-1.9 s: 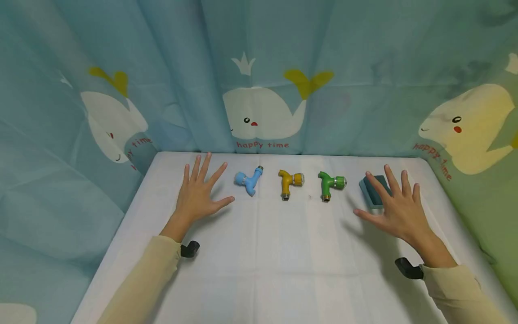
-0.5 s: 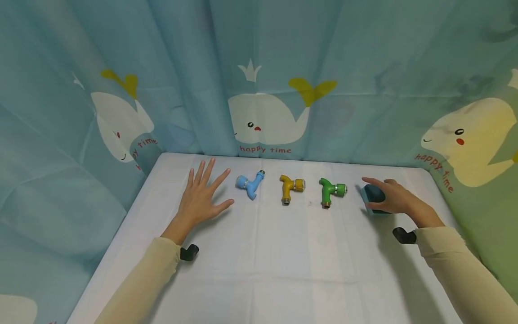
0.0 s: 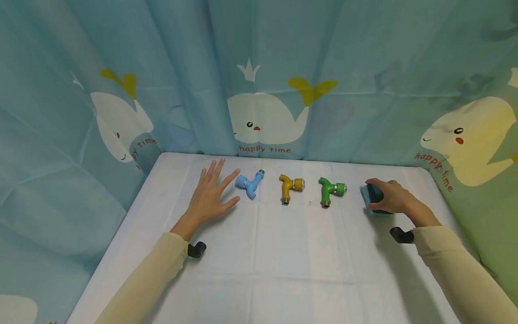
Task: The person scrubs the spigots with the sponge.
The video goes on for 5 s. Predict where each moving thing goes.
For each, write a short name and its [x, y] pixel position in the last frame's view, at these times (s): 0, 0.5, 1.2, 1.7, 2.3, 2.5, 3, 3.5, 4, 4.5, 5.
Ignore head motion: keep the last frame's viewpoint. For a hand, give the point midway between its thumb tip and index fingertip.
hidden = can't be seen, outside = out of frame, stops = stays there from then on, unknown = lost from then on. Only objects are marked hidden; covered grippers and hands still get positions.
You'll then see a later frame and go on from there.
blue sponge with dark scouring side: [374, 198] [394, 202] [400, 213] [389, 210] [316, 208] [314, 208] [317, 206] [310, 213] [311, 200] [311, 202] [314, 209]
green spigot: [329, 189] [329, 189] [335, 193] [330, 179] [303, 187] [300, 188] [299, 187] [296, 188] [297, 197] [296, 201] [294, 202]
left hand: [238, 184] [314, 188] [340, 200] [332, 180] [304, 189] [301, 189] [298, 188] [296, 190] [298, 197] [296, 202] [293, 202]
right hand: [369, 195] [390, 197] [397, 208] [391, 202] [320, 199] [315, 200] [315, 199] [311, 205] [315, 194] [311, 192] [310, 198]

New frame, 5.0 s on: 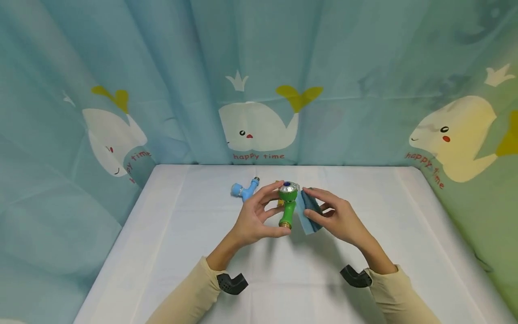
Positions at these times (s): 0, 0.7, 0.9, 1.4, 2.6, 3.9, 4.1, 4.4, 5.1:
blue sponge with dark scouring side: [308, 212] [302, 217] [300, 217] [313, 205] [313, 198] [315, 196] [308, 198] [309, 198] [296, 194]
green spigot: [288, 205] [283, 197] [285, 193] [286, 199] [290, 206] [291, 215] [289, 213] [287, 208] [283, 210]
left hand: [287, 206] [284, 198] [286, 200] [286, 201] [289, 207] [295, 220] [292, 217] [287, 211] [280, 201]
right hand: [305, 201] [298, 210] [299, 211] [306, 201] [310, 191] [306, 190] [305, 188] [305, 189] [294, 199]

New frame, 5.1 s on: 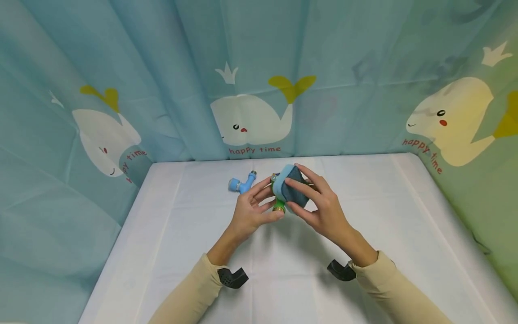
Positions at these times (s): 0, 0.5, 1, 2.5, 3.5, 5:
blue sponge with dark scouring side: [291, 186] [299, 205] [296, 216] [308, 228] [301, 225] [298, 221]
green spigot: [278, 203] [273, 191] [278, 194] [284, 202] [281, 199] [275, 202]
left hand: [276, 194] [272, 193] [280, 201] [289, 207] [286, 205] [281, 207]
right hand: [289, 191] [289, 204] [292, 209] [294, 215] [295, 213] [291, 215]

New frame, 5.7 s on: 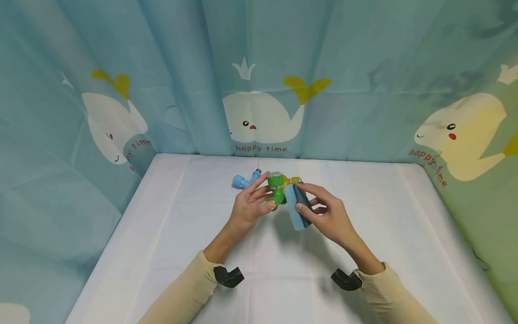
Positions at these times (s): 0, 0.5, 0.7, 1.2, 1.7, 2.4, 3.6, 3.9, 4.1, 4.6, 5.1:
blue sponge with dark scouring side: [299, 206] [300, 216] [300, 211] [301, 216] [307, 211] [326, 207] [325, 214] [324, 215] [320, 217] [296, 221] [303, 212]
green spigot: [277, 190] [277, 199] [278, 199] [278, 200] [271, 200] [273, 209] [270, 210] [271, 209] [276, 208] [280, 207] [281, 207]
left hand: [270, 187] [273, 194] [273, 196] [270, 193] [269, 188] [272, 198] [274, 205] [269, 196] [273, 199] [279, 204] [277, 204]
right hand: [295, 202] [295, 203] [294, 202] [297, 205] [306, 202] [327, 197] [326, 203] [324, 205] [319, 206] [295, 213] [294, 206]

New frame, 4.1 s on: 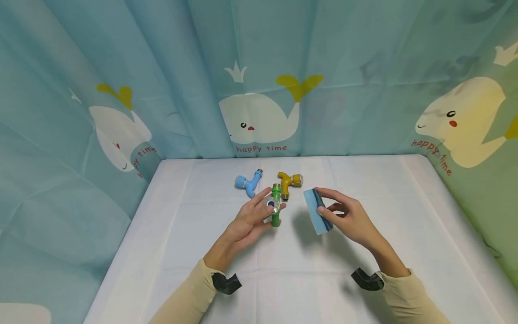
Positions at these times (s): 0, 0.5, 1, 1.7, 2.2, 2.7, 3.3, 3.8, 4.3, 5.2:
blue sponge with dark scouring side: [318, 212] [294, 216] [300, 207] [298, 210] [290, 208] [293, 201] [297, 203] [302, 211] [306, 201] [305, 222]
green spigot: [275, 205] [278, 203] [279, 203] [273, 198] [269, 190] [266, 189] [273, 190] [275, 195] [281, 210] [280, 209]
left hand: [272, 196] [277, 200] [275, 200] [266, 194] [264, 189] [259, 186] [263, 185] [268, 192] [277, 208] [276, 208]
right hand: [317, 201] [292, 209] [291, 202] [290, 203] [288, 199] [291, 193] [299, 191] [299, 200] [298, 198] [293, 209]

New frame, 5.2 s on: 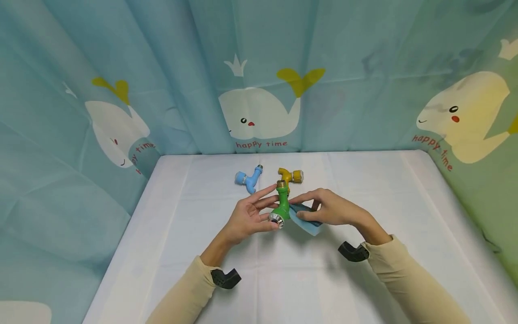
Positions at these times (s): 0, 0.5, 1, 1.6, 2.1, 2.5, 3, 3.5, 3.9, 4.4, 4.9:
blue sponge with dark scouring side: [306, 219] [304, 199] [306, 207] [300, 199] [302, 200] [293, 195] [318, 208] [408, 210] [424, 214] [418, 211] [411, 218]
green spigot: [282, 206] [284, 206] [281, 209] [283, 218] [282, 219] [280, 204] [291, 195] [335, 177] [348, 182] [342, 185] [342, 185]
left hand: [277, 205] [280, 208] [278, 209] [283, 220] [284, 222] [278, 203] [291, 193] [342, 178] [354, 183] [307, 163] [296, 179]
right hand: [294, 206] [297, 191] [297, 194] [293, 189] [296, 191] [294, 187] [317, 199] [407, 202] [427, 205] [422, 201] [415, 208]

